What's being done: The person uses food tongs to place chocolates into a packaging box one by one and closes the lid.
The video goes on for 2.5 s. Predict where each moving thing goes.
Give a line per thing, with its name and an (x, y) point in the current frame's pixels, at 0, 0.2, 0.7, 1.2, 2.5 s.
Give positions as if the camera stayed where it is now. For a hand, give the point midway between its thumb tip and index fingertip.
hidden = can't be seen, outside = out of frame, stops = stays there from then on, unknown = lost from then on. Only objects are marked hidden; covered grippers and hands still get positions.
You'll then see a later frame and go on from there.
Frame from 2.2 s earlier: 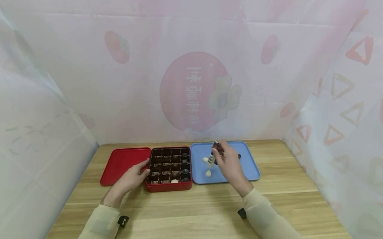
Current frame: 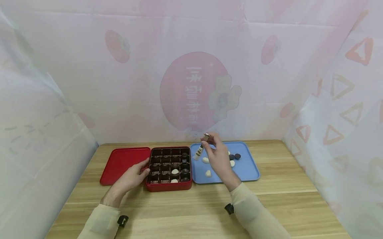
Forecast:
oval white chocolate: (206, 159) (206, 159) (206, 159) (205, 160) (191, 156)

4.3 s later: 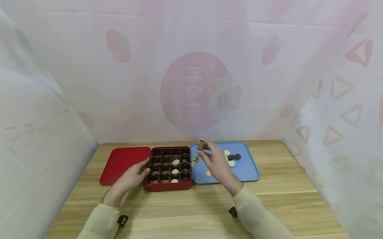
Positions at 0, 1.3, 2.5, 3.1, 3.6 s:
small food tongs: (198, 153) (208, 163) (209, 158) (203, 149) (196, 144)
heart-shaped white chocolate: (208, 173) (209, 174) (205, 169) (198, 158) (188, 153)
right hand: (191, 149) (200, 155) (202, 153) (197, 144) (191, 139)

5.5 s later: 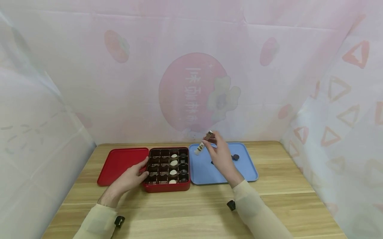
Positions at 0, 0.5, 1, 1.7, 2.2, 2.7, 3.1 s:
small food tongs: (203, 143) (217, 149) (219, 152) (218, 153) (216, 153) (204, 152) (185, 159)
square dark chocolate: (212, 163) (212, 163) (212, 163) (214, 162) (211, 162) (198, 160) (181, 167)
right hand: (198, 139) (211, 144) (215, 146) (213, 147) (210, 147) (198, 148) (180, 154)

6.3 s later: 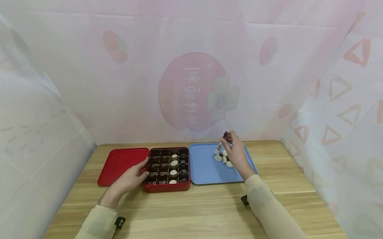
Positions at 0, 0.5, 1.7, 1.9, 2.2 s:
small food tongs: (222, 143) (222, 143) (209, 145) (202, 147) hidden
oblong dark chocolate: (218, 153) (218, 153) (204, 152) (196, 153) hidden
right hand: (217, 137) (217, 137) (204, 141) (197, 143) unknown

